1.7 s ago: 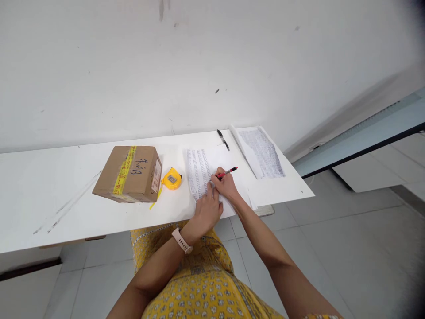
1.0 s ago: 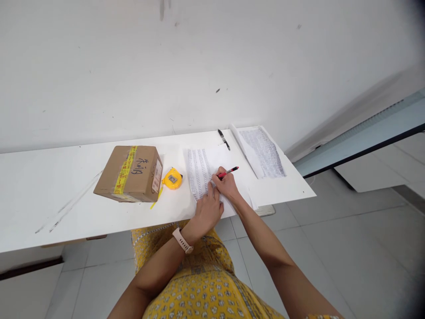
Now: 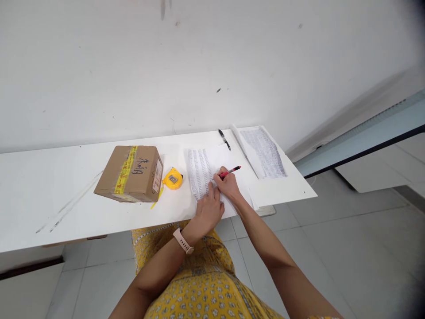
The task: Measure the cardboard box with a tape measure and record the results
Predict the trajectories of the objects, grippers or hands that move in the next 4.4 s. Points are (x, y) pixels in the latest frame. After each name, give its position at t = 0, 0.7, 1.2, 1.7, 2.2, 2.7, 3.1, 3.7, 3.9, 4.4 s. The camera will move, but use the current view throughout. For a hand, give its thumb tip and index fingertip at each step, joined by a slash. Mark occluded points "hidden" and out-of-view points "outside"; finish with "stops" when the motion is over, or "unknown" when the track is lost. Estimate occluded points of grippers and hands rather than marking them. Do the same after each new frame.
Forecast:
yellow tape measure: (173, 179) (173, 179) (175, 179) (177, 212) (101, 275) (100, 250) (109, 262) outside (28, 196) (69, 189)
red pen: (228, 172) (229, 173) (213, 181) (210, 183) stops
left hand: (221, 203)/(217, 186) (221, 203)/(218, 187) (179, 185)/(173, 171) (186, 223)/(161, 184) (99, 293)/(120, 235) (75, 252)/(104, 234) (87, 259)/(113, 238) outside/(35, 197) (28, 181)/(52, 175) (66, 180)/(89, 175)
right hand: (215, 176)/(221, 180) (216, 176)/(222, 179) (222, 176)/(214, 169) (187, 188)/(176, 198) (138, 151)/(149, 162) (132, 149)/(134, 152) (127, 154)/(127, 158) (142, 177)/(155, 180) (141, 197)/(152, 199) (134, 200)/(148, 199)

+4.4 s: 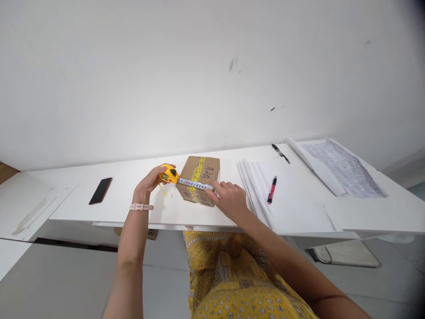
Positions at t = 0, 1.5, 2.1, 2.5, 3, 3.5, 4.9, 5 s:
cardboard box with yellow tape: (199, 180) (199, 180) (197, 174) (200, 166) stops
yellow tape measure: (169, 175) (190, 231) (168, 218) (194, 193) (196, 193) (197, 198) (248, 240) (256, 238)
left hand: (169, 168)/(176, 169) (188, 248)/(201, 220) (162, 220)/(171, 202) (195, 191)/(199, 181) (197, 189)/(200, 182) (200, 199)/(200, 187) (254, 260)/(255, 217) (263, 258)/(260, 208)
right hand: (207, 189)/(214, 192) (214, 188)/(227, 198) (201, 178)/(199, 167) (207, 154)/(202, 148) (207, 153)/(196, 149) (207, 152)/(196, 149) (278, 208)/(266, 206) (271, 219)/(259, 216)

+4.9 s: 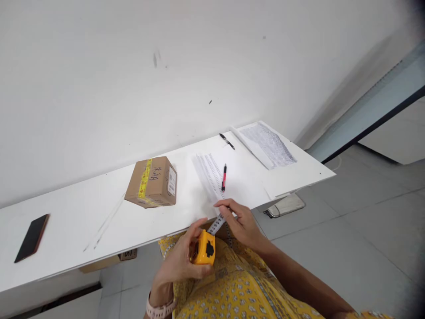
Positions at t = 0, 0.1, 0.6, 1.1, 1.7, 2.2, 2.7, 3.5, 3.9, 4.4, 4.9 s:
yellow tape measure: (205, 248) (212, 242) (145, 172) (142, 174) stops
red pen: (224, 178) (224, 178) (225, 178) (236, 171) stops
left hand: (211, 268)/(209, 221) (218, 262)/(211, 210) (156, 174)/(140, 157) (215, 181)/(223, 179) (233, 203)/(230, 189) stops
right hand: (221, 209)/(214, 209) (219, 220)/(210, 219) (224, 169)/(229, 164) (236, 164)/(230, 162) (227, 168)/(224, 174) (224, 173)/(232, 177) (228, 176)/(234, 178) stops

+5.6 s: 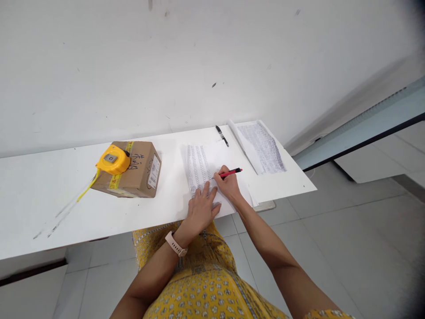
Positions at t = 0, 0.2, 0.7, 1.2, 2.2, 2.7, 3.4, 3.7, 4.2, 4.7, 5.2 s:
cardboard box with yellow tape: (129, 169) (129, 169) (129, 169) (129, 169) (129, 169) (129, 169) (129, 169) (129, 169) (134, 180) (135, 182) (133, 184)
yellow tape measure: (114, 160) (114, 160) (114, 160) (109, 170) (104, 231) (107, 230) (35, 242) (52, 185) (85, 189) (90, 197) (89, 200)
red pen: (228, 173) (228, 173) (225, 179) (201, 184) stops
left hand: (218, 204)/(216, 188) (218, 204)/(216, 188) (214, 205)/(214, 190) (121, 179)/(92, 162) (66, 245)/(104, 224) (72, 239)/(103, 218) outside/(51, 213) (31, 181)/(56, 176) (66, 186)/(85, 183) (71, 196)/(85, 193) (68, 200)/(82, 197)
right hand: (216, 174)/(222, 178) (216, 175)/(222, 179) (220, 173)/(218, 169) (226, 174)/(223, 165) (126, 137)/(134, 144) (126, 148)/(127, 153) (124, 148)/(141, 158) (133, 199)/(146, 202) (141, 191)/(151, 191) (145, 198)/(149, 182) (154, 189)/(147, 185)

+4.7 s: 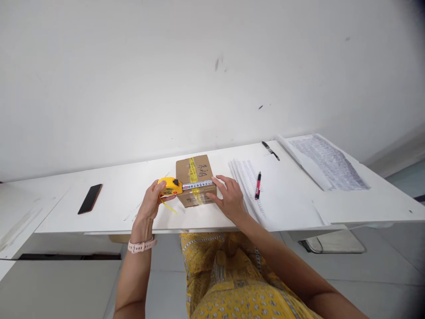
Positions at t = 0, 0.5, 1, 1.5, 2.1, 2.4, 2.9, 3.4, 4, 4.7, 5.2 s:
cardboard box with yellow tape: (196, 181) (196, 181) (196, 182) (196, 182) (195, 181) (195, 181) (212, 188) (211, 187) (212, 185) (213, 183) (192, 181)
yellow tape measure: (170, 186) (171, 187) (163, 190) (164, 191) (173, 242) (160, 213) (170, 209) (202, 217) (212, 232) (203, 230) (190, 248)
left hand: (166, 180)/(169, 182) (166, 182)/(168, 184) (158, 187)/(161, 187) (160, 190)/(166, 188) (167, 256)/(182, 223) (155, 216)/(163, 204) (166, 211)/(172, 196) (202, 218)/(206, 199) (212, 235)/(212, 211) (199, 239)/(205, 215) (188, 266)/(199, 225)
right hand: (209, 191)/(211, 179) (216, 184)/(211, 180) (215, 184)/(211, 182) (216, 183)/(211, 182) (221, 194)/(216, 191) (214, 197)/(215, 176) (226, 174)/(225, 168) (227, 173)/(222, 167) (227, 166)/(213, 163) (228, 164)/(215, 160) (216, 191)/(205, 188)

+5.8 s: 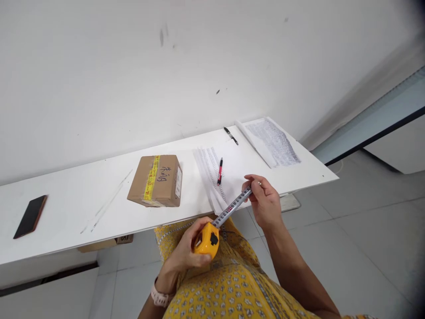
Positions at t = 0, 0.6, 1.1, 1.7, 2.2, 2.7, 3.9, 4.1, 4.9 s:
yellow tape measure: (207, 241) (184, 196) (154, 167) stops
red pen: (220, 172) (220, 172) (223, 164) (249, 164) (242, 171) stops
left hand: (212, 259)/(215, 223) (196, 207)/(174, 181) (173, 170)/(164, 156) (217, 194)/(223, 192) (230, 197)/(230, 184) stops
right hand: (249, 182)/(241, 180) (234, 167)/(230, 166) (222, 169)/(218, 165) (240, 157)/(241, 161) (225, 169)/(229, 172) (228, 172)/(235, 175) stops

